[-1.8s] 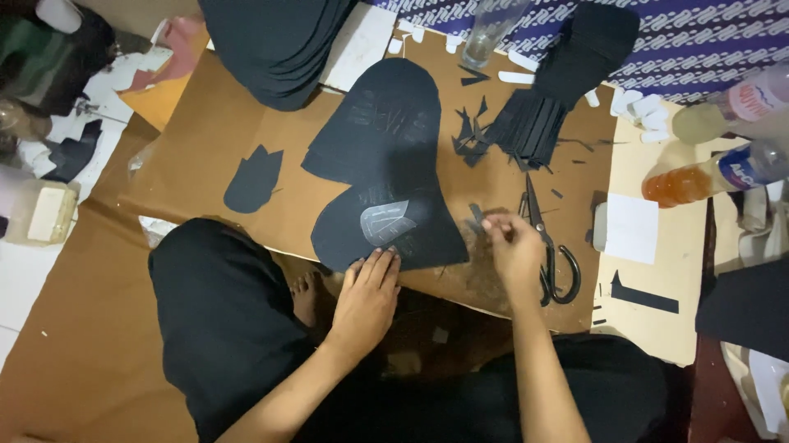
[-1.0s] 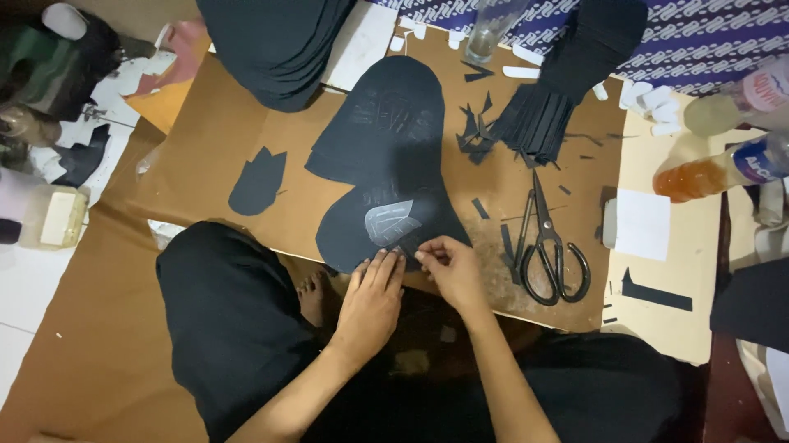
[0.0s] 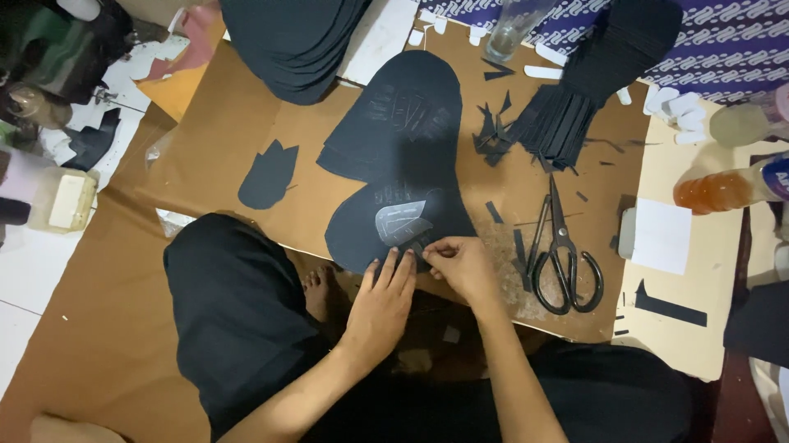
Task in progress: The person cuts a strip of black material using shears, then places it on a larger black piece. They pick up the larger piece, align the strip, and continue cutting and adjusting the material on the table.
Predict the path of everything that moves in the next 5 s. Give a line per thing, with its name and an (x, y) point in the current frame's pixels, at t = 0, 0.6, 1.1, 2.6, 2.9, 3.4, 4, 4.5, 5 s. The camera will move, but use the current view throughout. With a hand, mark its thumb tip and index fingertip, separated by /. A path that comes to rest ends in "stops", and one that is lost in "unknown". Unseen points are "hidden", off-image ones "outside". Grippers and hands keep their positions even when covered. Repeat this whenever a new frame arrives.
small black strip: (418, 249) (420, 249) (418, 249) (402, 256) (400, 253) (402, 264) (394, 265) stops
left hand: (405, 297)/(413, 265) (407, 307)/(422, 261) (406, 296)/(425, 256) (388, 277)/(395, 260) (401, 266)/(399, 259) (401, 269)/(400, 267) (383, 298)/(377, 295) stops
right hand: (429, 257)/(425, 252) (431, 259)/(430, 253) (445, 275)/(443, 271) (418, 253)/(410, 251) (415, 253)/(413, 255) (438, 247)/(439, 242) (402, 265)/(402, 258) stops

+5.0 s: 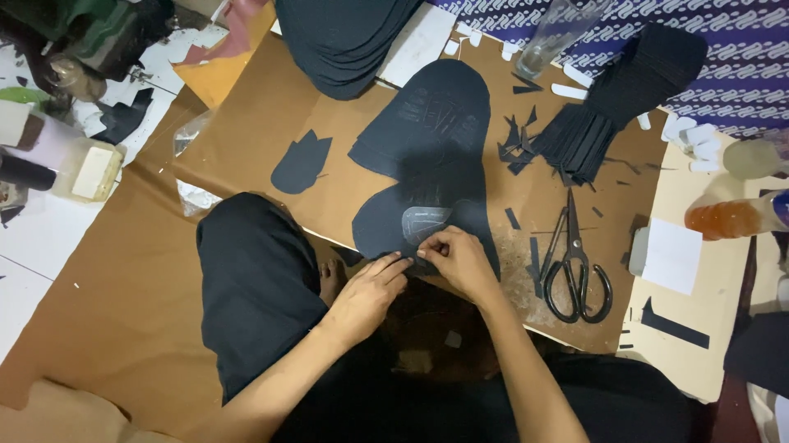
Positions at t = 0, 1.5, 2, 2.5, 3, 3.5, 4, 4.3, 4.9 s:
small black strip: (414, 255) (419, 258) (428, 274) (430, 270) (429, 258) stops
left hand: (403, 290)/(402, 286) (398, 305)/(405, 291) (425, 270)/(427, 261) (424, 266)/(425, 256) (407, 273)/(419, 263) (408, 274)/(420, 263) (408, 278)/(425, 260) (409, 278)/(428, 260) (401, 264)/(426, 262)
right hand: (422, 255)/(421, 250) (436, 290)/(427, 272) (442, 277)/(435, 272) (436, 277)/(435, 278) (434, 266)/(434, 268) (432, 266)/(433, 269) (432, 264)/(432, 269) (432, 265)/(433, 268) (458, 267)/(454, 262)

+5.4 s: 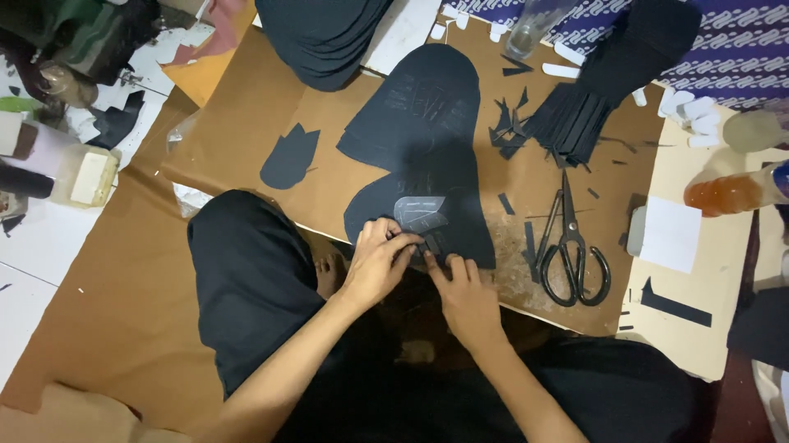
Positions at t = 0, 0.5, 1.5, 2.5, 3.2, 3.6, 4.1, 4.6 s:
small black strip: (424, 247) (425, 246) (421, 243) (408, 250) stops
left hand: (410, 249)/(419, 244) (416, 267)/(422, 252) (412, 253)/(409, 247) (394, 260)/(400, 260) stops
right hand: (447, 277)/(431, 260) (446, 279)/(426, 254) (443, 252)/(430, 242) (418, 254)/(413, 247) (416, 263)/(415, 258) stops

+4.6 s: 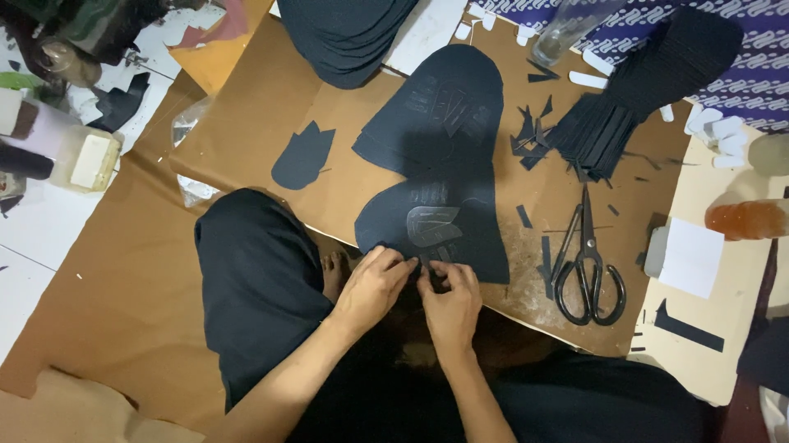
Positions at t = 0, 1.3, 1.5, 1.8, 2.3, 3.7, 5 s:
small black strip: (424, 260) (427, 259) (421, 265) (434, 275) (437, 263) (443, 259) (443, 258)
left hand: (409, 269)/(414, 270) (405, 274)/(425, 252) (412, 262)/(408, 258) (440, 264)/(435, 267) (411, 274)/(419, 263) (418, 281)/(439, 261) (413, 280)/(436, 260)
right hand: (428, 274)/(432, 266) (436, 300)/(430, 268) (444, 294)/(447, 270) (435, 285)/(435, 282) (440, 271)/(440, 273) stops

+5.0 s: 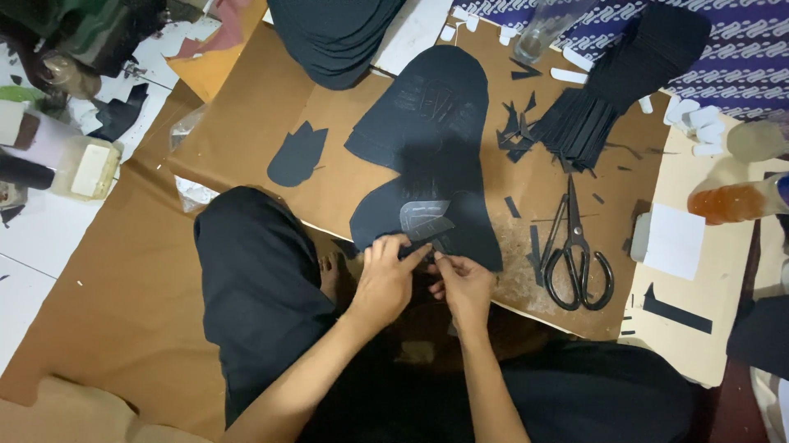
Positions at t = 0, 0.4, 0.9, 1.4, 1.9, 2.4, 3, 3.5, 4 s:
small black strip: (513, 207) (513, 207) (513, 207) (513, 207) (513, 207) (514, 206) (453, 242) stops
left hand: (406, 269)/(427, 249) (401, 266)/(429, 251) (407, 264)/(426, 247) (420, 266)/(427, 254) (429, 273)/(430, 246) (441, 283)/(445, 248) (435, 287)/(444, 255) stops
right hand: (435, 257)/(437, 261) (448, 274)/(442, 264) (466, 275)/(456, 260) (463, 273)/(441, 250) (465, 272)/(439, 245) (516, 215)/(529, 217) (459, 248)/(461, 245) (453, 247)/(456, 251) (455, 246)/(456, 253)

